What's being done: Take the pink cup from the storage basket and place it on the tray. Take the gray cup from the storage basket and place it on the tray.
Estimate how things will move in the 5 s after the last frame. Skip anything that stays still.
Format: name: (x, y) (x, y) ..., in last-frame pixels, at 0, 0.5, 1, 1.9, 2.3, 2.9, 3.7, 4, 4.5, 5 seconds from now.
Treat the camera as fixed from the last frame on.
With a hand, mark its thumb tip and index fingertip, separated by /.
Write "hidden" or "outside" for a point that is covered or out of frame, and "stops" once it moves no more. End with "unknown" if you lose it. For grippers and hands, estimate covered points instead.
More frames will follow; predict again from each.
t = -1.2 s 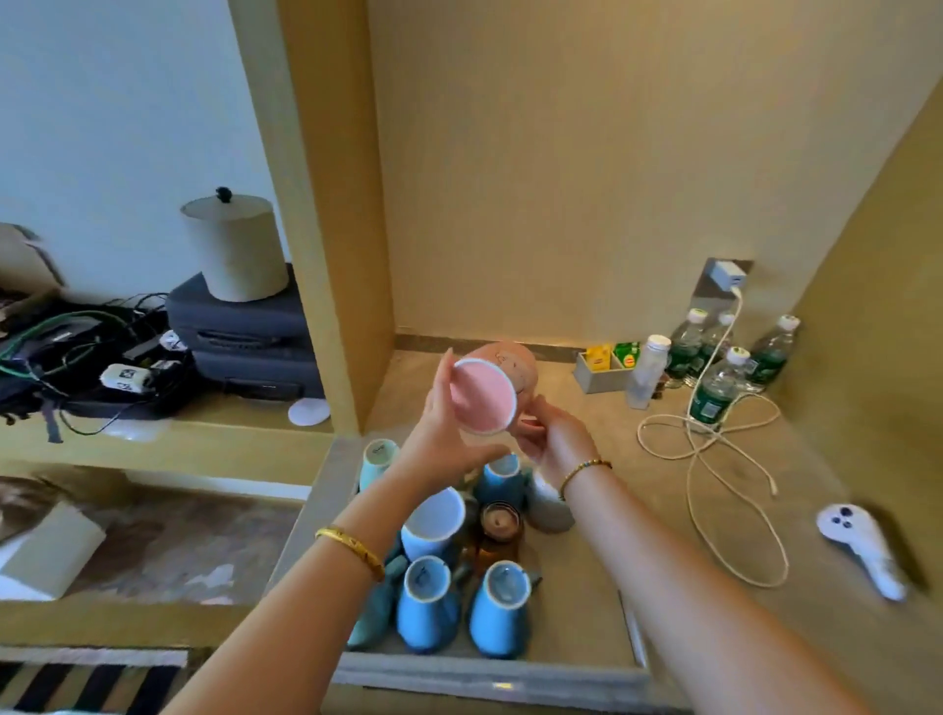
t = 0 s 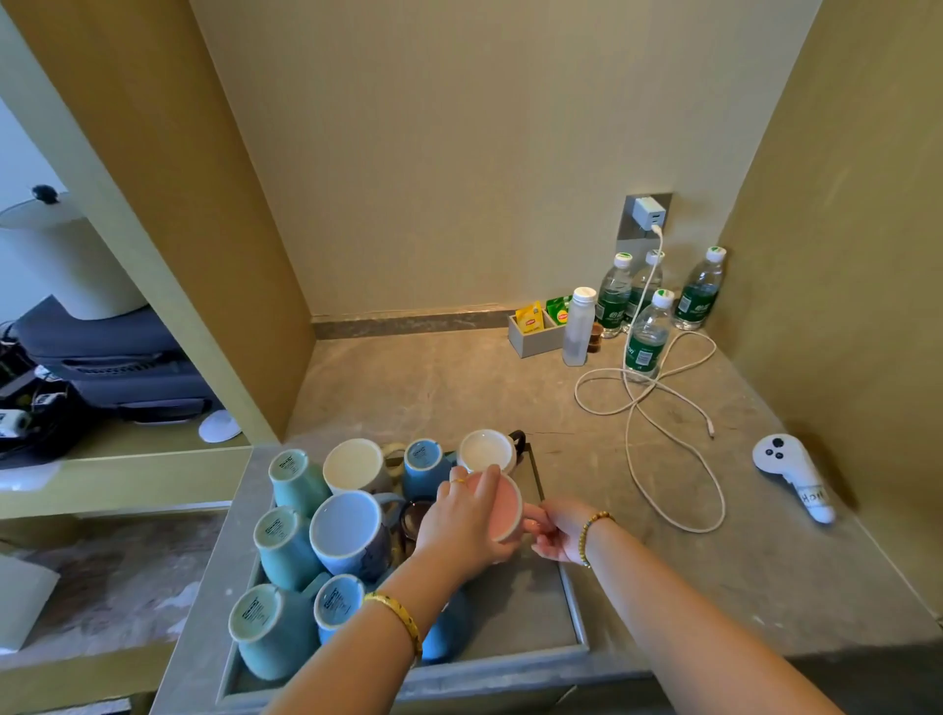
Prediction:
left hand: (524, 540)/(496, 466) (513, 544)/(485, 466) (521, 536)/(472, 465) (520, 537)/(465, 474) (406, 451)/(413, 449) outside outside outside outside outside
right hand: (542, 523)/(525, 528) (532, 500)/(507, 514) (526, 502)/(512, 501) (527, 493)/(523, 485) (498, 429)/(485, 419) (4, 627)/outside outside outside outside outside

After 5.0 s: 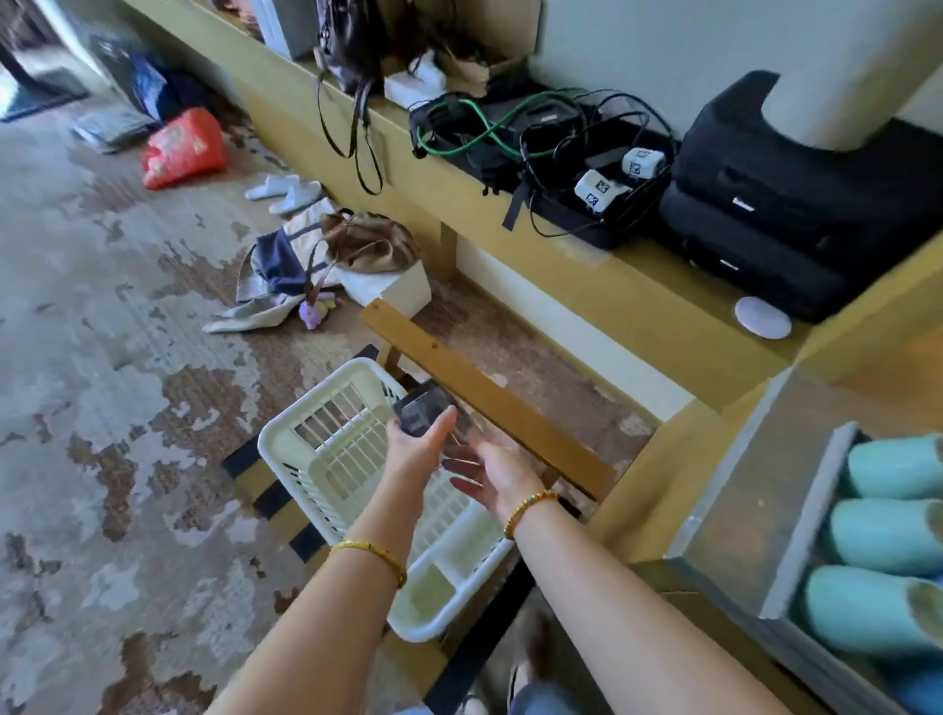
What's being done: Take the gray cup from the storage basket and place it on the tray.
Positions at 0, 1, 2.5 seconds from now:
gray translucent cup: (429, 413) outside outside
left hand: (454, 407)/(421, 411) outside outside
right hand: (467, 429)/(447, 439) outside outside

